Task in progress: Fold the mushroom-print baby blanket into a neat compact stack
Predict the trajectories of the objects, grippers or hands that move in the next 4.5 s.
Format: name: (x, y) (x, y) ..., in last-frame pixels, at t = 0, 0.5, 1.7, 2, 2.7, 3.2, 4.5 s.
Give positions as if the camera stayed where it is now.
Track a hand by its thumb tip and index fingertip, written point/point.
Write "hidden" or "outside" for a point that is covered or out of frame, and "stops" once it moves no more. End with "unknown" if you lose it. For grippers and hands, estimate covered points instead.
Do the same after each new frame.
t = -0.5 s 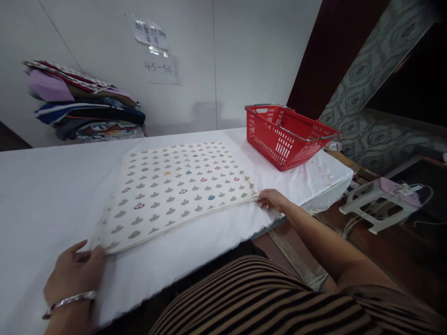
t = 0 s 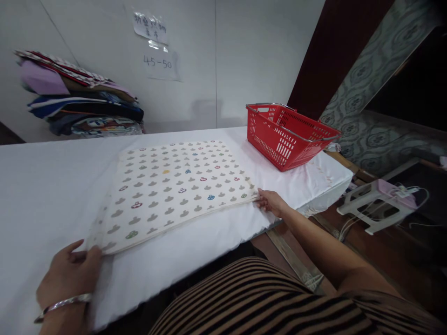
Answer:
right hand: (258, 190)/(258, 196) (260, 198)/(259, 192) (232, 220)/(222, 207) (227, 221)/(218, 208) (205, 231)/(196, 214) (233, 215)/(225, 205) (259, 200)/(251, 198)

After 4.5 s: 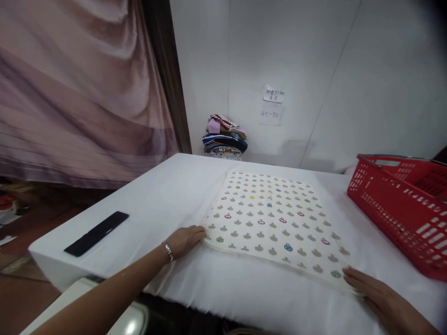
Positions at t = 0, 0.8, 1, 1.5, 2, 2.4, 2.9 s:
left hand: (200, 238)/(206, 238) (198, 237)/(205, 233) (198, 237)/(205, 232) (197, 235)/(203, 232) (197, 237)/(201, 231) (198, 237)/(202, 231) (205, 230)/(206, 234)
right hand: (361, 291)/(346, 277) (364, 292)/(341, 272) (364, 299)/(344, 276) (361, 296)/(343, 282) (351, 294)/(330, 276) (358, 298)/(338, 279) (310, 273)/(298, 271)

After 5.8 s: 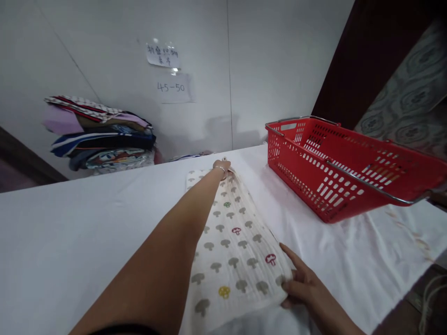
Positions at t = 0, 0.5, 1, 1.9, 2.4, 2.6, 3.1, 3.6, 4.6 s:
mushroom-print baby blanket: (229, 237) (226, 233) (224, 230) (225, 231) (163, 270) (127, 292) (132, 294) (180, 219) (175, 260)

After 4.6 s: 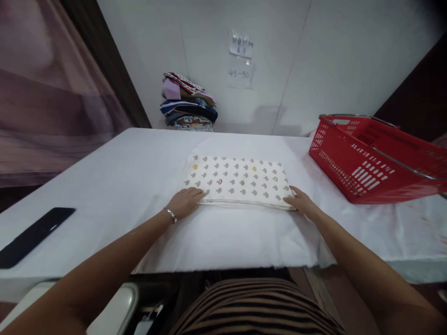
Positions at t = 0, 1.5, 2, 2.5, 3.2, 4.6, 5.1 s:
mushroom-print baby blanket: (237, 181) (231, 179) (234, 175) (229, 177) (232, 176) (237, 178) (237, 177)
left hand: (198, 200)/(207, 193) (283, 194)/(281, 193) (278, 171)/(279, 172) (278, 188)/(277, 188) (284, 192)/(280, 190) (228, 201)/(233, 197) (227, 198)/(234, 193)
right hand: (284, 194)/(289, 184) (298, 193)/(291, 185) unknown

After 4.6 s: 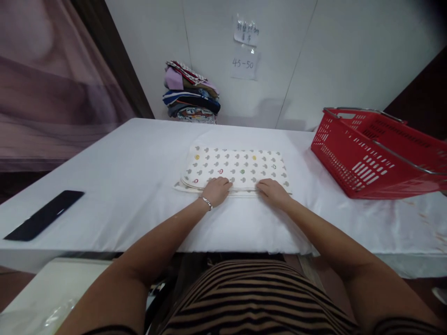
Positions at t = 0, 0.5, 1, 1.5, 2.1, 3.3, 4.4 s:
left hand: (226, 191)/(231, 188) (226, 188)/(232, 184) (223, 193)/(229, 193) (202, 191)/(202, 191) (180, 185)/(182, 190) (188, 171)/(184, 173) (195, 150)/(191, 155)
right hand: (261, 192)/(256, 188) (263, 189)/(254, 185) (262, 195)/(254, 193) (232, 196)/(228, 194) (207, 193)/(206, 191) (207, 169)/(203, 168) (214, 160)/(215, 153)

